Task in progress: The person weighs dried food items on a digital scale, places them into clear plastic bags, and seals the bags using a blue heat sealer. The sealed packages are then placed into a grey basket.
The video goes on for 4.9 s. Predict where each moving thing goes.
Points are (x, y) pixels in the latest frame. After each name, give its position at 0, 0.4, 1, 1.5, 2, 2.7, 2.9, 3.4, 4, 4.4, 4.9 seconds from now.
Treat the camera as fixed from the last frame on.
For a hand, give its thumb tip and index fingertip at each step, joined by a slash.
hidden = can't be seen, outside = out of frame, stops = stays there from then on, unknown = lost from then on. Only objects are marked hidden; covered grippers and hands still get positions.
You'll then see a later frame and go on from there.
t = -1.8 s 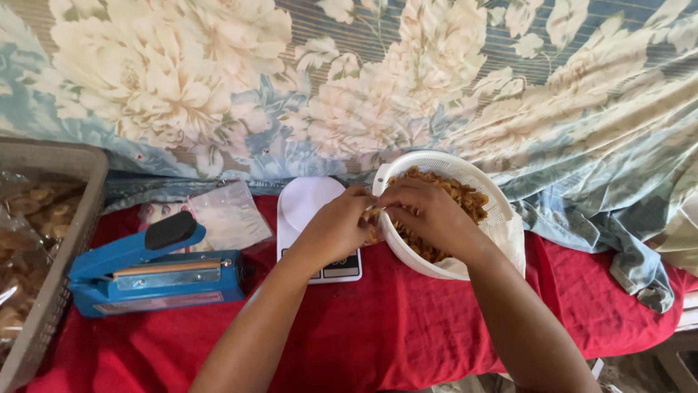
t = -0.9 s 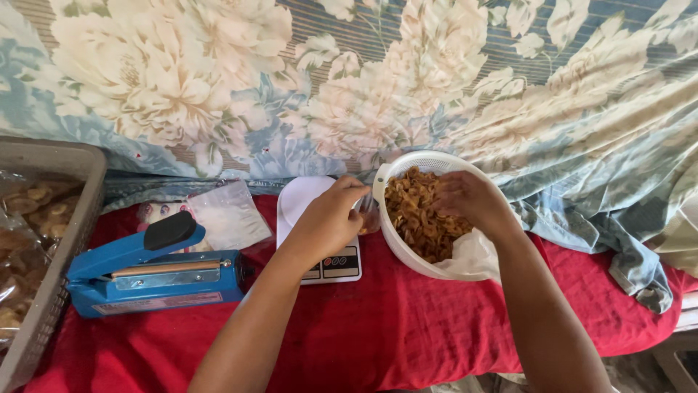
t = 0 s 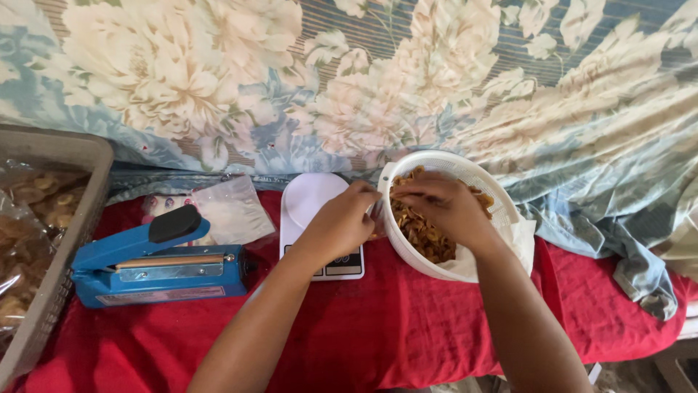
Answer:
right hand: (405, 200)/(399, 187) (420, 212)/(418, 205) (432, 210)/(430, 201) (423, 212)/(433, 196) (416, 235)/(429, 204) (434, 216)/(432, 208) (433, 226)/(442, 223) (400, 213)/(400, 206) (445, 194)/(446, 190) (421, 225)/(413, 210) (456, 190)/(451, 183)

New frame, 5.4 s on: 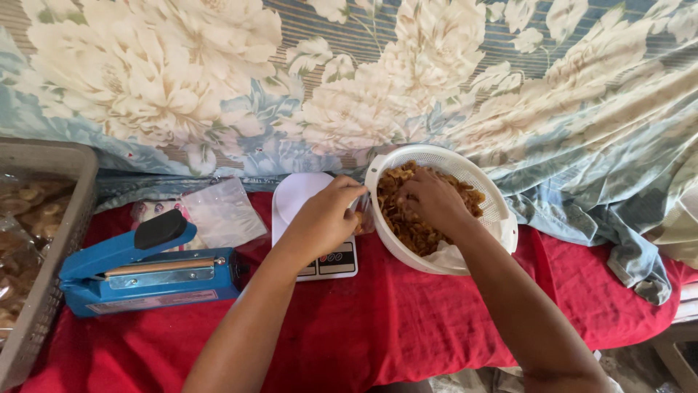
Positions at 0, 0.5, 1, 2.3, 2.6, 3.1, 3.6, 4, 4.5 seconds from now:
small clear plastic bag of dried chips: (362, 216) (364, 219) (361, 214) (361, 218) (362, 218) (361, 217) (356, 215) (352, 209) (344, 201)
left hand: (352, 215)/(364, 191) (359, 218)/(368, 202) (354, 215)/(365, 189) (354, 217)/(364, 189) (356, 220)/(366, 194) (351, 217)/(363, 191) (354, 216)/(361, 195) (349, 206)/(356, 190) (332, 195)/(346, 175)
right hand: (403, 204)/(403, 195) (380, 208)/(377, 197) (423, 240)/(447, 202) (445, 197)/(442, 196) (433, 184)/(431, 186) (412, 197)/(420, 192) (368, 211)/(362, 205) (376, 208)/(366, 197) (432, 227)/(431, 226)

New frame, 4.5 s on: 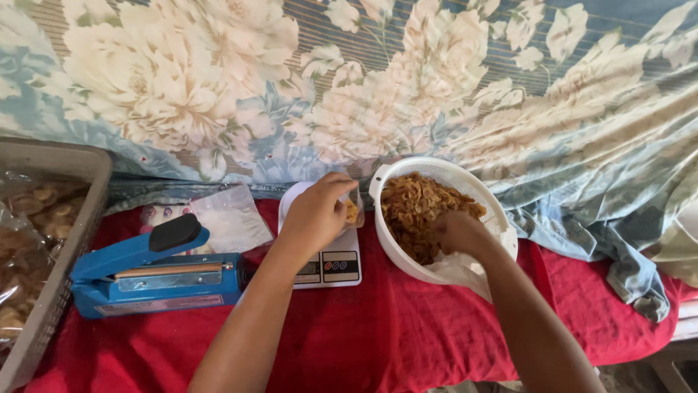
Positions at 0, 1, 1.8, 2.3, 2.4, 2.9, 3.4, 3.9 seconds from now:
right hand: (433, 239)/(432, 238) (382, 199)/(368, 192) (425, 213)/(432, 214) (440, 212)/(438, 205) (424, 199)/(420, 188) (411, 188)/(409, 183) (409, 202)/(403, 192) (411, 199)/(414, 198)

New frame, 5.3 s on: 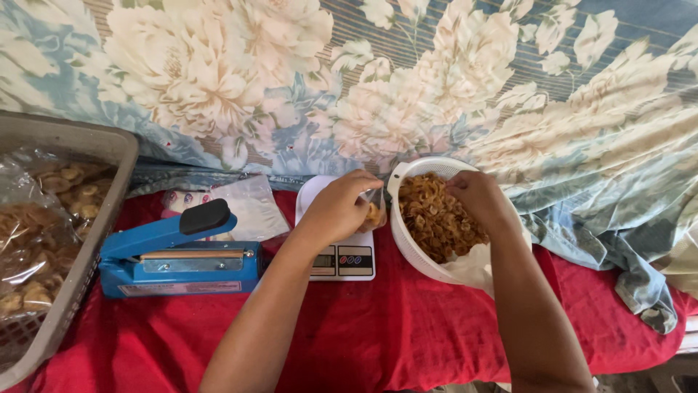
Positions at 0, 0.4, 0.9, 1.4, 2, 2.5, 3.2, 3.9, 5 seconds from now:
small clear plastic bag of dried chips: (373, 211) (371, 210) (361, 199) (366, 202) (370, 204) (372, 205) (361, 207) (349, 167) (332, 203)
left hand: (363, 203)/(379, 187) (361, 208)/(376, 188) (350, 195)/(368, 177) (355, 195)/(371, 177) (357, 199)/(374, 183) (361, 202)/(375, 184) (346, 200)/(366, 192) (333, 159)/(341, 152) (321, 223)/(337, 209)
right hand: (449, 189)/(449, 186) (395, 201)/(378, 192) (408, 187)/(403, 175) (432, 193)/(435, 182) (425, 180)/(420, 171) (452, 199)/(451, 195) (386, 205)/(385, 203) (371, 174)/(367, 169) (408, 205)/(404, 197)

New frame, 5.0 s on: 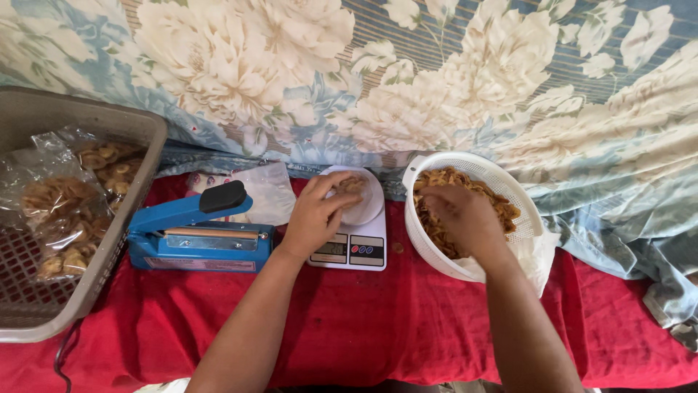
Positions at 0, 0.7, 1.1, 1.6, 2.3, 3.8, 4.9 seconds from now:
small clear plastic bag of dried chips: (351, 191) (346, 187) (351, 191) (350, 192) (346, 188) (357, 214) (326, 171)
left hand: (339, 210)/(356, 198) (338, 211)/(348, 197) (334, 210)/(352, 194) (337, 209)/(346, 202) (327, 215)/(338, 207) (341, 214)/(329, 210) (312, 155)/(288, 123)
right hand: (429, 198)/(426, 189) (357, 212)/(352, 194) (378, 211)/(376, 200) (459, 208)/(456, 195) (377, 219)/(363, 197) (377, 207)/(384, 200) (362, 164)/(348, 157)

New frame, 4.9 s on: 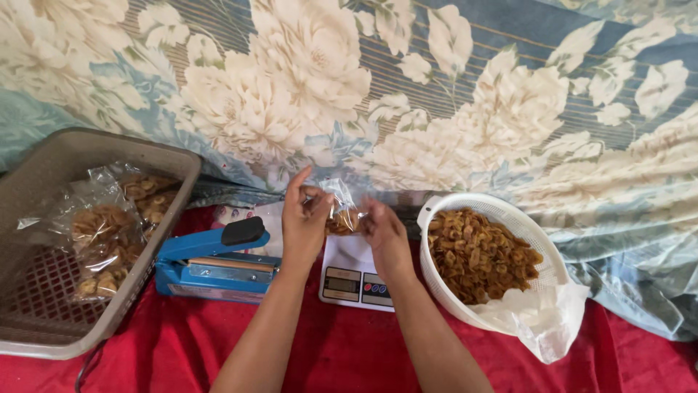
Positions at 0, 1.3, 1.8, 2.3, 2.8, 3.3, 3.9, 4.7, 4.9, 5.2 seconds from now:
small clear plastic bag of dried chips: (345, 212) (352, 227) (350, 231) (340, 232) (251, 260) (210, 271) (216, 268) (210, 271) (211, 272) (222, 265)
left hand: (332, 198)/(312, 169) (342, 213)/(346, 213) (340, 211)/(346, 214) (319, 205)/(329, 206) (250, 289)/(243, 270) (218, 282)/(208, 268) (226, 281)/(208, 271) (237, 285)/(205, 273) stops
right hand: (379, 206)/(367, 199) (375, 218)/(369, 210) (376, 211)/(365, 209) (363, 205)/(351, 202) (258, 244)/(248, 238) (238, 285)/(211, 276) (255, 291)/(230, 275) (223, 283)/(204, 253) (222, 277)/(201, 253) (262, 213)/(246, 190)

